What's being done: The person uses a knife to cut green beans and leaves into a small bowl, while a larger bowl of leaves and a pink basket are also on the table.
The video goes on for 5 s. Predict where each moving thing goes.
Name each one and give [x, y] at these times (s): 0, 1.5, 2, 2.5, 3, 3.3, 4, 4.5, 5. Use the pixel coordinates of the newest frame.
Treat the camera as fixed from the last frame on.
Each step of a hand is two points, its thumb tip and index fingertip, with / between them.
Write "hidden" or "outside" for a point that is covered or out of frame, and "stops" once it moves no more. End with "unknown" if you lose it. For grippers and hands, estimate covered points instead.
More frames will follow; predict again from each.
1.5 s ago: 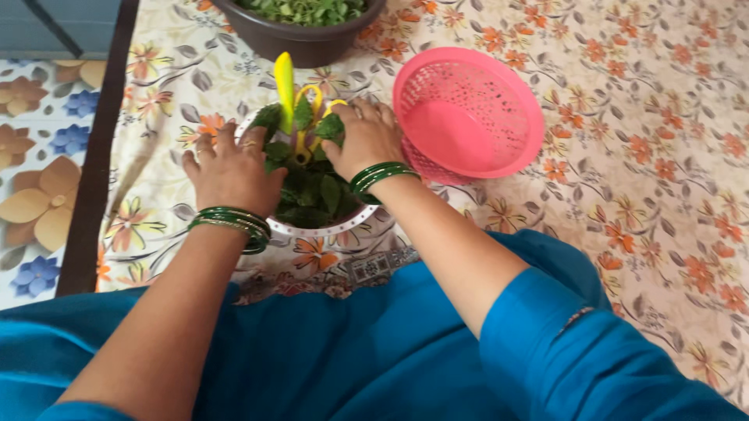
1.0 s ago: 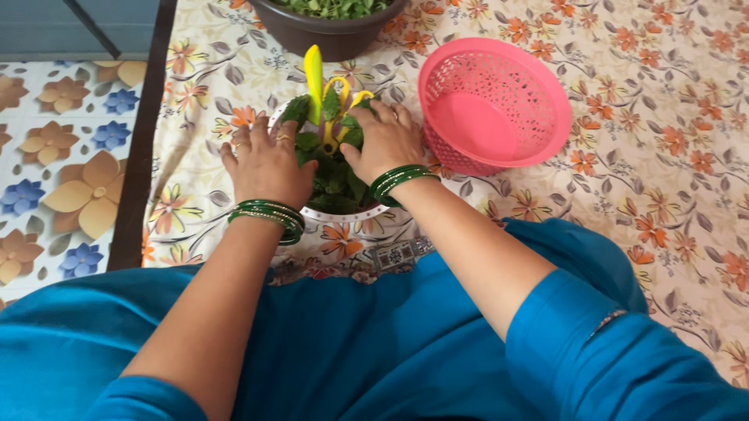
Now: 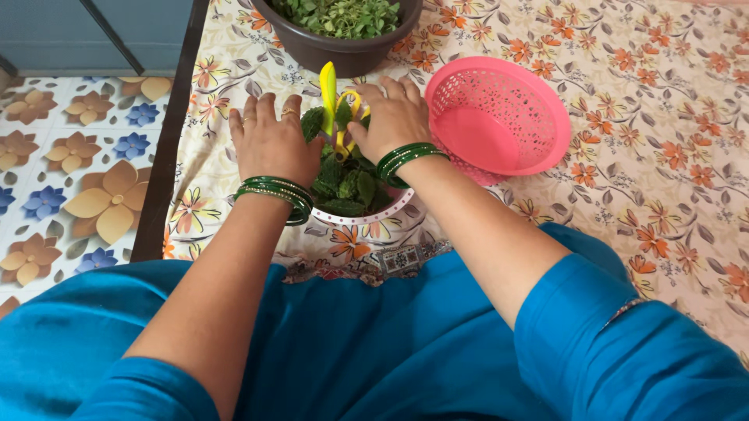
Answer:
left hand: [322, 141]/[292, 97] [320, 154]/[292, 109] [339, 166]/[318, 122] [340, 163]/[322, 121] [341, 166]/[324, 124] [339, 166]/[324, 126] [341, 173]/[327, 130] [343, 182]/[329, 139] [334, 182]/[318, 138]
right hand: [355, 129]/[360, 85] [348, 127]/[352, 77] [355, 163]/[355, 121] [361, 150]/[362, 113] [349, 147]/[350, 113] [344, 160]/[353, 143] [361, 156]/[369, 125] [363, 172]/[368, 141] [361, 172]/[366, 139]

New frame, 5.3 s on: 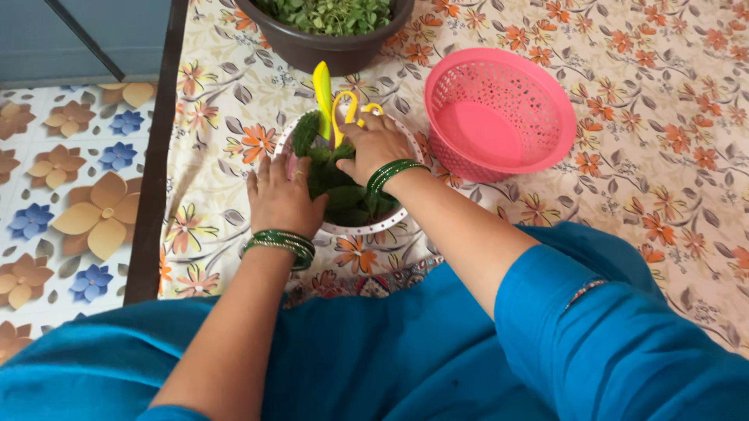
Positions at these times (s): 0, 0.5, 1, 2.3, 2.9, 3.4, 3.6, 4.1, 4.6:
knife with yellow-green handle: [324, 110] [324, 110] [353, 138] [350, 148] [350, 148] [350, 148] [356, 156] [392, 153] [386, 150]
yellow-handled scissors: [348, 118] [348, 118] hidden [410, 154] [423, 143] [415, 206] stops
white bowl of bitter gourds: [349, 173] [349, 174] [339, 172] [326, 180] stops
left hand: [325, 198]/[302, 156] [312, 206]/[300, 163] [285, 204]/[289, 161] [266, 198]/[245, 181] [267, 189]/[245, 170] [270, 182]/[249, 156] [298, 173]/[273, 136] [316, 182]/[297, 143] [292, 192]/[262, 158]
right hand: [342, 166]/[343, 123] [316, 144]/[313, 104] [342, 127]/[356, 119] [429, 173]/[420, 139] [418, 171]/[453, 140] [372, 153]/[360, 131] [375, 163]/[361, 147] [423, 161]/[402, 146] [395, 166]/[399, 149]

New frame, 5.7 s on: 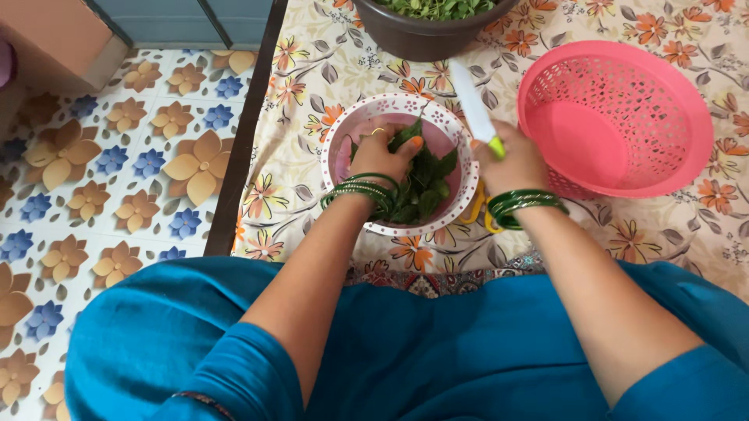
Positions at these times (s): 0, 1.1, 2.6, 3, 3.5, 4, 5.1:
knife with yellow-green handle: [487, 133] [634, 105] [469, 137] [579, 123] [606, 214] [513, 126] [471, 158]
pink perforated basket: [612, 120] [612, 120] [612, 120] [612, 120] [586, 109] [439, 48] [336, 76]
white bowl of bitter gourds: [400, 165] [400, 165] [400, 165] [400, 165] [400, 165] [400, 165] [407, 188]
small green bitter gourd: [406, 137] [587, 133] [355, 178] [344, 174] [341, 167] [353, 162] [283, 139]
left hand: [421, 143]/[411, 133] [618, 113]/[606, 123] [364, 162]/[365, 161] [363, 163]/[361, 166] [361, 161]/[355, 163] [373, 161]/[357, 148] [288, 128]/[292, 137]
right hand: [478, 146]/[477, 130] [638, 115]/[618, 103] [461, 144]/[465, 152] [556, 139]/[570, 139] [627, 161]/[647, 148] [533, 116]/[537, 59] [467, 173]/[482, 179]

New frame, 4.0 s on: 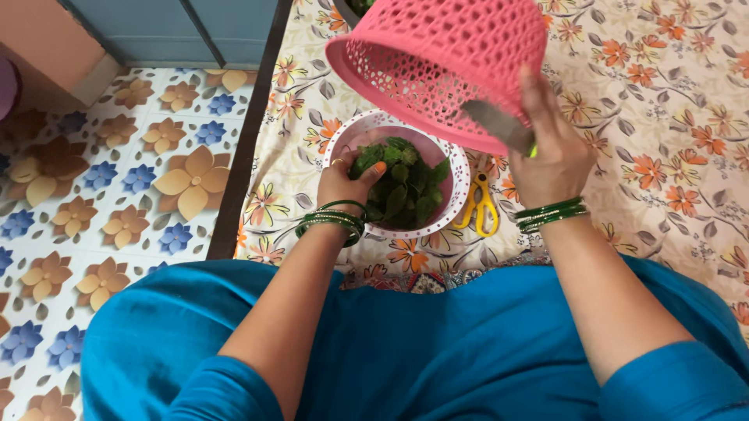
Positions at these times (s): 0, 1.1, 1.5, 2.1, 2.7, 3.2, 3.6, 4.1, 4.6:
knife with yellow-green handle: [513, 132] [468, 167] [612, 171] [608, 171] [391, 164] [391, 172] [374, 173] [384, 178] [375, 177]
pink perforated basket: [442, 64] [345, 89] [354, 159] [363, 174] stops
white bowl of bitter gourds: [397, 175] [409, 195] [547, 145] [516, 175] stops
small green bitter gourd: [360, 170] [295, 147] [289, 184] [305, 168] [362, 182] [365, 191] stops
left hand: [380, 168]/[364, 157] [301, 137]/[303, 145] [301, 168]/[288, 183] [323, 176]/[306, 174] [375, 181]/[378, 177] [371, 183]/[379, 180] [369, 180]/[376, 183] [371, 186]/[376, 184] [370, 183]/[373, 177]
right hand: [529, 124]/[534, 72] [466, 180]/[478, 187] [578, 184]/[582, 196] [571, 187]/[609, 190] [392, 173]/[396, 187] [384, 180]/[390, 197] [381, 182]/[393, 216] [382, 183]/[386, 208] [383, 189]/[391, 217]

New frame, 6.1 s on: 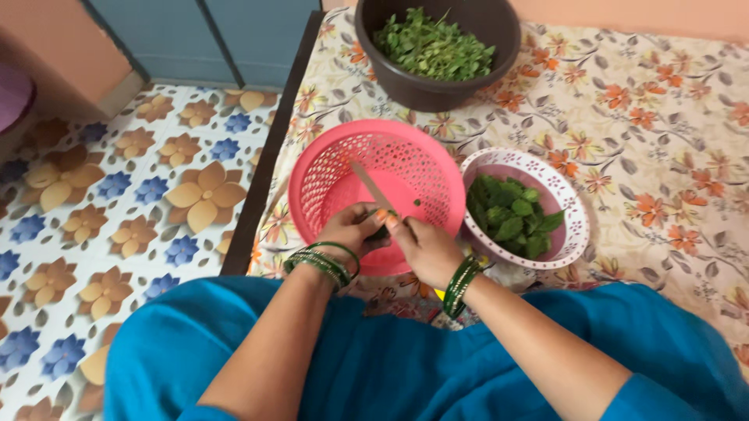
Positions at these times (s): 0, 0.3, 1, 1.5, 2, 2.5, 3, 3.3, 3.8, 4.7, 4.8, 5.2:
knife with yellow-green handle: [385, 207] [402, 209] [379, 204] [389, 207] [403, 210] [391, 205] [407, 210] [400, 208] [393, 215] [465, 197] [446, 199] [422, 213]
small green bitter gourd: [378, 228] [381, 230] [377, 225] [381, 233] [382, 232] [381, 231] [385, 234] [386, 236] [384, 235] [386, 218] [388, 216] [399, 226]
left hand: [382, 215]/[388, 209] [382, 213]/[388, 212] [377, 212]/[382, 208] [382, 219]/[389, 219] [378, 215]/[383, 211] [379, 216]/[388, 215] [380, 220]/[387, 213] [383, 221]/[394, 221] [382, 222]/[389, 219] [387, 221]/[391, 208] [391, 222]/[396, 206] [390, 216]/[406, 214]
right hand: [393, 221]/[402, 240] [395, 222]/[408, 238] [391, 220]/[398, 253] [393, 221]/[402, 253] [395, 218]/[400, 244] [394, 220]/[399, 253] [398, 221]/[405, 246] [395, 227]/[409, 248] [398, 226]/[403, 256] [453, 214]/[470, 192] [439, 209]/[453, 200] [402, 231]/[429, 224]

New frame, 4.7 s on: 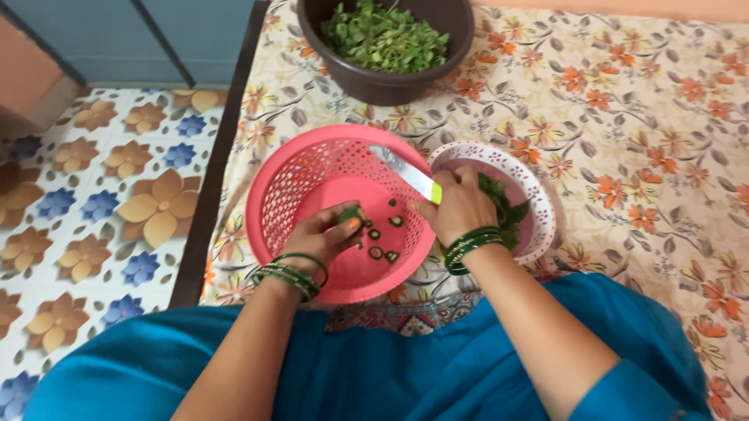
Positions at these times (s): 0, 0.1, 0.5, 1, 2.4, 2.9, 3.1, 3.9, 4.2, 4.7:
knife with yellow-green handle: [428, 188] [409, 193] [385, 211] [377, 219] [379, 211] [360, 210] [371, 206] [371, 208] [365, 211] [371, 207]
small green bitter gourd: [350, 218] [351, 216] [363, 226] [359, 228] [364, 226] [354, 222] [355, 215] [362, 220] stops
left hand: [350, 221]/[355, 206] [355, 221]/[359, 204] [351, 218]/[369, 213] [353, 221]/[370, 216] [356, 222]/[371, 215] [350, 214]/[358, 202] [350, 213]/[359, 199] [356, 218]/[369, 211] [353, 217]/[363, 207] [353, 217]/[359, 205]
right hand: [417, 208]/[432, 183] [402, 204]/[416, 193] [365, 232]/[394, 220] [360, 232]/[390, 240] [363, 236]/[389, 222] [363, 224]/[383, 245] [368, 221]/[383, 240] [361, 230]/[387, 239] [364, 228]/[384, 238] [367, 225]/[382, 238]

